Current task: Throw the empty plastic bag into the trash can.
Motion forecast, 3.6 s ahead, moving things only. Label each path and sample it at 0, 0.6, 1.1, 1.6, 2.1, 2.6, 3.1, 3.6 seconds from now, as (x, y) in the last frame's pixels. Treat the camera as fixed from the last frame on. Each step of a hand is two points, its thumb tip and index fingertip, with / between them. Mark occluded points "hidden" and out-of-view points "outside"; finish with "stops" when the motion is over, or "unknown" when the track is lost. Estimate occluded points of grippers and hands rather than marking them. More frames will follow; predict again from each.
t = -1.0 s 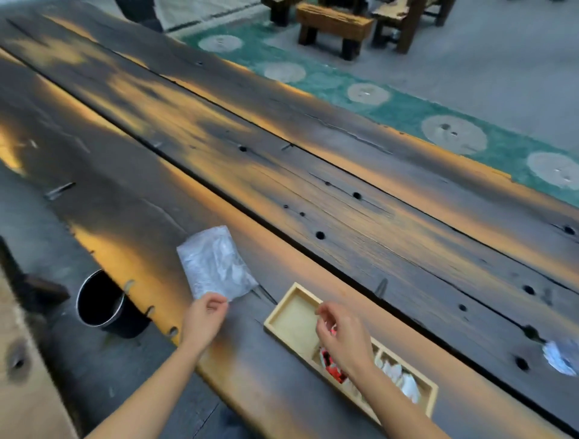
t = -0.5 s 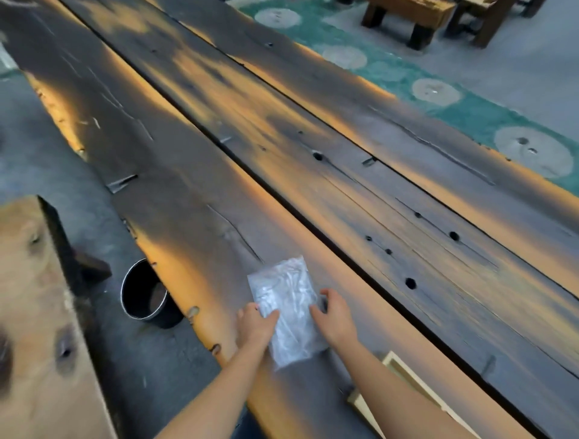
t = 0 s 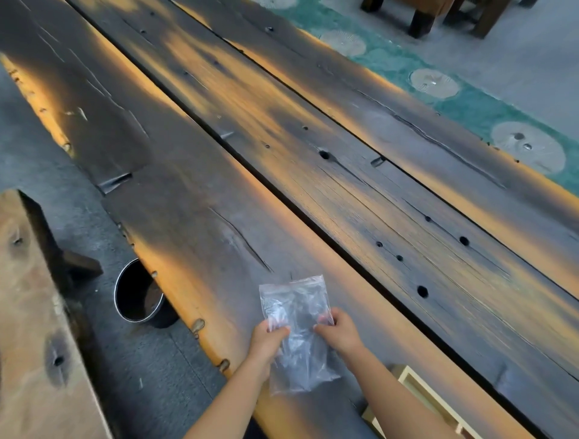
clear plastic bag: (298, 333) (239, 366) (156, 366) (64, 288) (85, 300) (129, 291) (136, 286) (104, 256)
left hand: (287, 329)/(285, 330) (227, 359)/(228, 336) (126, 368)/(140, 360) (56, 286)/(59, 282) (74, 298)/(77, 299) (118, 289)/(123, 288) (123, 280)/(124, 284) (111, 268)/(115, 258)
right hand: (315, 328)/(315, 323) (267, 339)/(264, 334) (193, 349)/(195, 325) (102, 273)/(109, 259) (131, 230)/(138, 212) (129, 226)/(142, 212) (130, 228)/(142, 211) (135, 233)/(141, 214)

